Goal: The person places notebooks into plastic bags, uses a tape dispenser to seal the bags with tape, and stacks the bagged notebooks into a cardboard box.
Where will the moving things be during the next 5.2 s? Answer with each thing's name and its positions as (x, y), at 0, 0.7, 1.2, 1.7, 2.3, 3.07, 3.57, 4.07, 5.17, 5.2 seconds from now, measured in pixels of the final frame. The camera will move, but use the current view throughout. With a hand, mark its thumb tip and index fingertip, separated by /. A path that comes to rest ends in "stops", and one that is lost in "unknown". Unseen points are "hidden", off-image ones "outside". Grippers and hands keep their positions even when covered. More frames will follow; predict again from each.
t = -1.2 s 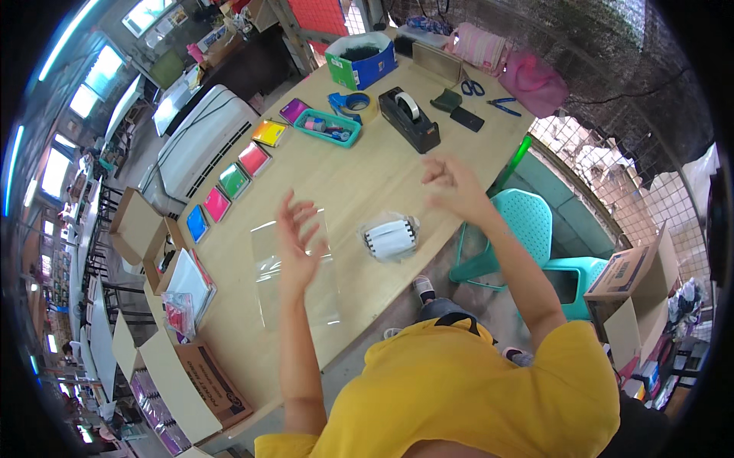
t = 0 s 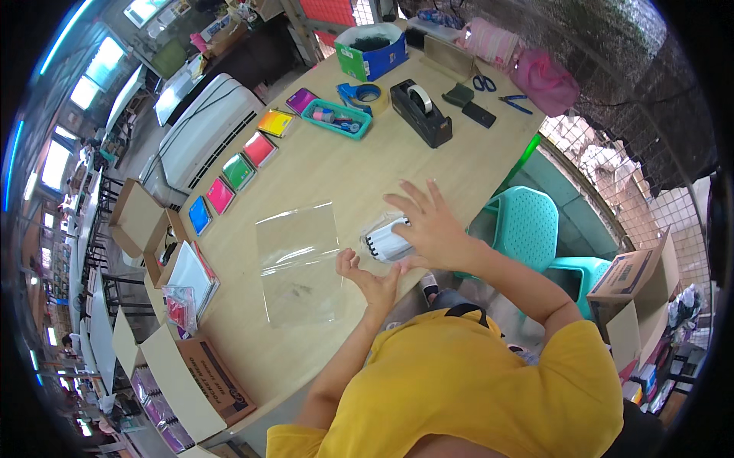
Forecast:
stack of spiral notebooks in clear plastic bag: (388, 239) (404, 240) (407, 236) (399, 228) (389, 240) (391, 232) (393, 228) (415, 203) (419, 182) (418, 183)
left hand: (403, 260)/(352, 251) (405, 289)/(392, 245) (389, 290)/(402, 247) (386, 290)/(407, 253) (390, 262)/(377, 244) (396, 244)/(386, 225) (392, 242)/(385, 227) (395, 240)/(391, 232) (405, 218)/(401, 218) (405, 218)/(402, 218)
right hand: (408, 250)/(406, 236) (421, 236)/(414, 226) (412, 228)/(404, 226) (387, 243)/(380, 240) (388, 241)/(373, 192) (401, 201)/(382, 169) (394, 231)/(385, 227) (415, 240)/(408, 229) (419, 181)/(423, 190) (416, 185)/(421, 195)

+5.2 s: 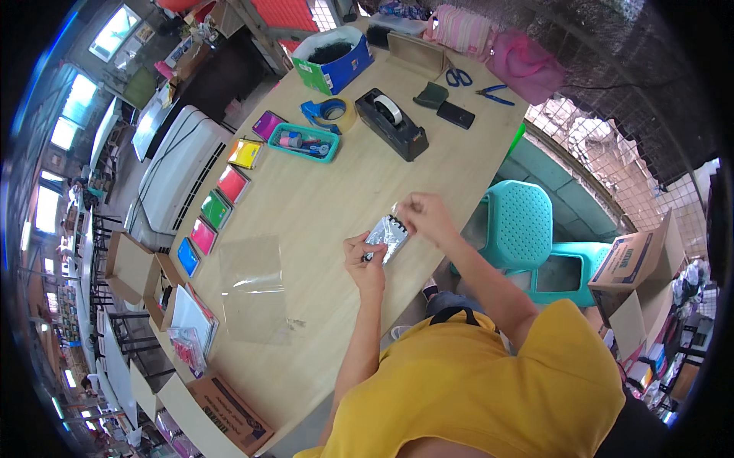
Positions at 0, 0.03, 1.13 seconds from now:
stack of spiral notebooks in clear plastic bag: (385, 239) (384, 240) (367, 247)
left hand: (386, 247)/(381, 249) (387, 247)/(382, 249) (408, 293)/(425, 263)
right hand: (396, 207)/(401, 216) (393, 214)/(400, 223) (399, 225)/(373, 242)

